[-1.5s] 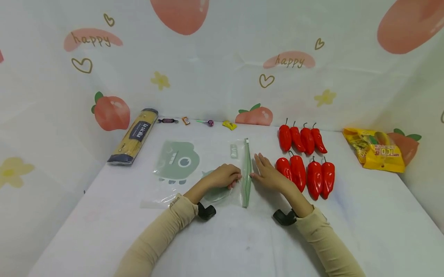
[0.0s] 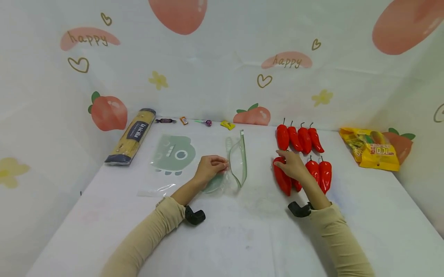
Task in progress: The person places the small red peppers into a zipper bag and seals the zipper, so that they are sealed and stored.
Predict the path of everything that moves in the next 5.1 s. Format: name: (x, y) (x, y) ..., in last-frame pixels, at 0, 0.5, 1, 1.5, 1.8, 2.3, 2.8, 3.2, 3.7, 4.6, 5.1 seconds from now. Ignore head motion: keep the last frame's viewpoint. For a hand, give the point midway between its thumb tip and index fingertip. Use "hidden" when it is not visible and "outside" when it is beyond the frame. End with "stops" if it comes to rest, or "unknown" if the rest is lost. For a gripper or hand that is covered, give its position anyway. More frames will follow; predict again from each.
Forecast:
small red pepper: (282, 177) (267, 165) (243, 163) (227, 170) stops
small red pepper: (296, 177) (296, 177) (296, 177) (296, 177) (296, 177) (296, 172) (289, 171) (265, 152) (232, 158) (224, 159) (224, 159)
right hand: (274, 157) (272, 148) (254, 156) (243, 166) (258, 159) (293, 154) (288, 153) (275, 140) (245, 151) (304, 157) (313, 164)

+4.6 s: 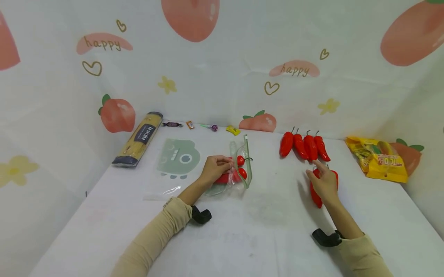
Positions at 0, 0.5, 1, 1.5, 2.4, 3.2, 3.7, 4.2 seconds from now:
small red pepper: (316, 189) (317, 188) (304, 176) (260, 151) (230, 153) stops
small red pepper: (334, 182) (334, 182) (334, 182) (334, 182) (334, 182) (334, 182) (325, 188) (280, 165)
right hand: (310, 164) (319, 171) (307, 159) (273, 145) (267, 151) (341, 164) (327, 170) (293, 154)

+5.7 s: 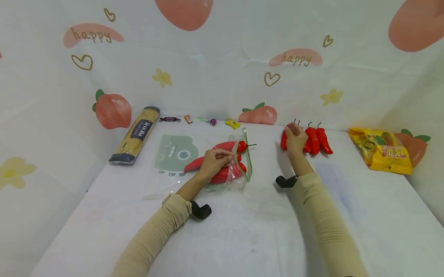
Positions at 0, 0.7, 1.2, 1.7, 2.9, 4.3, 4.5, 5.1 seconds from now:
small red pepper: (284, 139) (282, 136) (280, 136) (258, 151) (234, 158) (234, 158) (234, 158) hidden
small red pepper: (303, 139) (303, 139) (303, 139) (303, 139) (295, 140) (267, 147) (257, 151) (238, 161)
right hand: (286, 125) (286, 128) (285, 126) (270, 139) (306, 125) (279, 136) (273, 142) (249, 155)

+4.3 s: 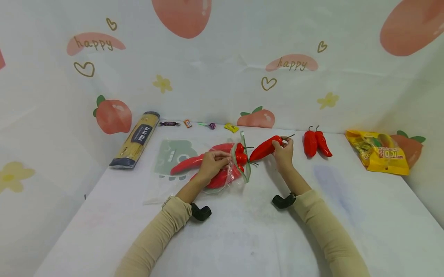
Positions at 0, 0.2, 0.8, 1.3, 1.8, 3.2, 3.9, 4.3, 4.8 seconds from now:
small red pepper: (265, 149) (255, 154) (237, 163) stops
small red pepper: (310, 144) (310, 144) (310, 144) (310, 144) (307, 142) (307, 140) (295, 137) (274, 145) (251, 152)
right hand: (277, 138) (271, 144) (248, 157) (277, 137) (314, 130) (309, 134) (299, 131) (277, 132) (263, 146)

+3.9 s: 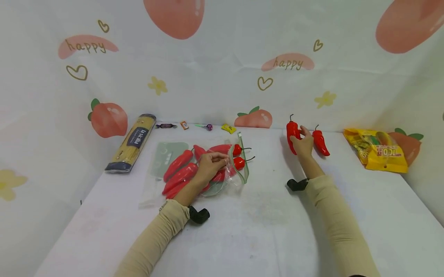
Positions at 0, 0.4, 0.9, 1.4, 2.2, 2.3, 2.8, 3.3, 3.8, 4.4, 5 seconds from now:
small red pepper: (293, 137) (271, 145) (248, 153) (233, 158) (233, 158) (233, 158) (233, 158) (233, 158) (233, 158) hidden hidden
small red pepper: (320, 142) (320, 142) (320, 142) (320, 142) (320, 142) (318, 141) (316, 141) (286, 138) (260, 150) (245, 159) (228, 162)
right hand: (297, 131) (274, 133) (261, 146) (243, 155) (327, 124) (329, 127) (321, 136) (290, 129) (271, 139) (256, 152) (248, 153)

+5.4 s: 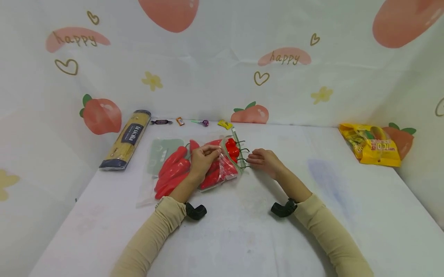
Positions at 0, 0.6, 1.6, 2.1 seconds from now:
clear zipper bag with green print: (190, 165) (190, 166) (215, 155) (242, 139)
left hand: (218, 149) (221, 152) (209, 120) (206, 76)
right hand: (253, 151) (243, 150) (235, 127) (248, 89)

